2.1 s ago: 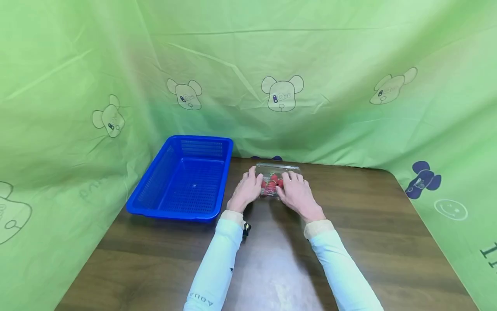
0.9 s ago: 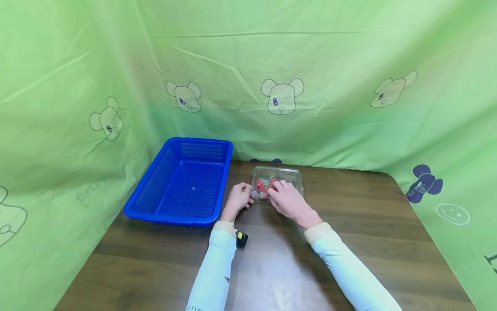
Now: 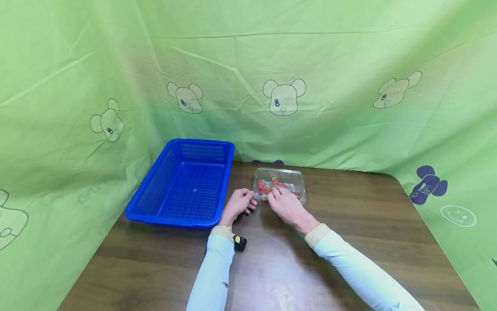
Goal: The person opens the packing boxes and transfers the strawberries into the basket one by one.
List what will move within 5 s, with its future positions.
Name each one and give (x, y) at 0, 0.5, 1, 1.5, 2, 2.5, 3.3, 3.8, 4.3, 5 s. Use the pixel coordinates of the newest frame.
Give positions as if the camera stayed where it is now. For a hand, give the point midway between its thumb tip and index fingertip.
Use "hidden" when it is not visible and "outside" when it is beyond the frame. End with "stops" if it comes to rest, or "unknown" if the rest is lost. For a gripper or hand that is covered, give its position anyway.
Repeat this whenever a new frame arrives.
left hand: (259, 197) (259, 198) (258, 197) (258, 198) (259, 199) (260, 202) (259, 207) (259, 215) (257, 203) (159, 178)
right hand: (278, 198) (276, 197) (276, 195) (277, 190) (279, 178) (285, 153) (278, 156) (271, 180) (268, 192) (270, 198)

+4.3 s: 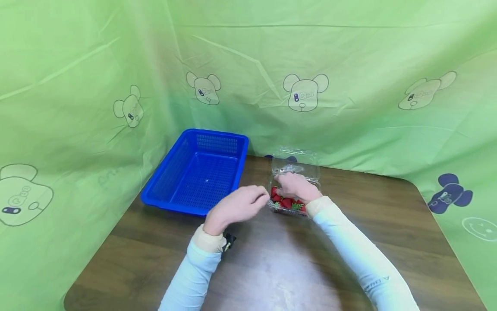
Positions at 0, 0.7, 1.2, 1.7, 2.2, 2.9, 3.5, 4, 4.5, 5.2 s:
blue plastic basket: (200, 174) (200, 174) (200, 174) (205, 174) (208, 175) stops
red strawberry: (274, 191) (275, 190) (276, 188) (280, 182) (266, 166) (223, 172) (220, 185) stops
left hand: (273, 200) (176, 170) (151, 180) (162, 185) (166, 185) stops
right hand: (281, 188) (283, 194) (282, 191) (284, 182) (268, 168) (227, 175) (228, 186) (229, 172) (248, 157) (290, 187)

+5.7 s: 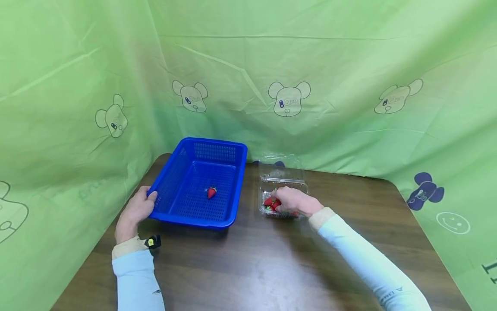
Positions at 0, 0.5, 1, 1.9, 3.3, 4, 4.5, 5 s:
red strawberry: (277, 202) (275, 201) (274, 186) (239, 172) (207, 202) stops
right hand: (283, 209) (280, 205) (280, 190) (241, 175) (212, 203) (216, 188) (259, 178) (282, 199)

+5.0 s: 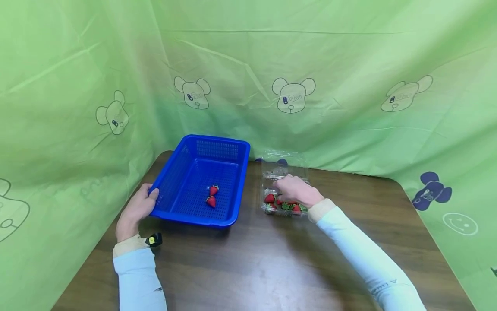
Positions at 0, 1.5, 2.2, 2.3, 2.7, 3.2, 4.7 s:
red strawberry: (286, 206) (281, 189) (273, 168) (269, 165) (244, 167) (220, 184) (228, 192)
right hand: (285, 198) (286, 195) (274, 171) (270, 169) (247, 169) (224, 185) (226, 178)

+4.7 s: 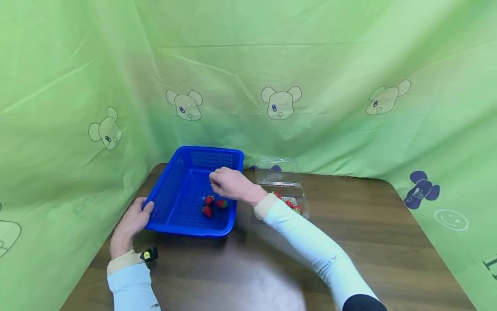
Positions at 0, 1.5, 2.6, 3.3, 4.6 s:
red strawberry: (288, 204) (286, 205) (276, 191) (245, 179) (218, 201)
right hand: (220, 185) (292, 203) (281, 195) (247, 183) (222, 201)

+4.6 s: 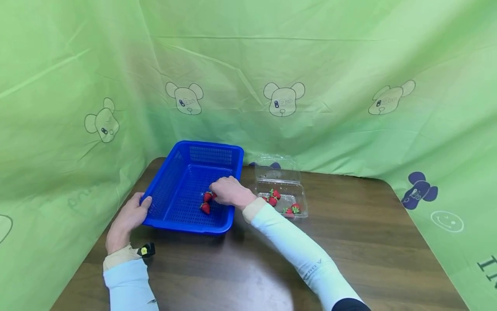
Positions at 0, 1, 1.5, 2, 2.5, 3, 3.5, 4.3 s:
red strawberry: (289, 212) (289, 212) (289, 212) (289, 212) (289, 212) hidden hidden (249, 178)
right hand: (222, 198) (216, 186) (242, 178) (267, 190) (271, 209) (269, 213) (270, 213) (253, 182)

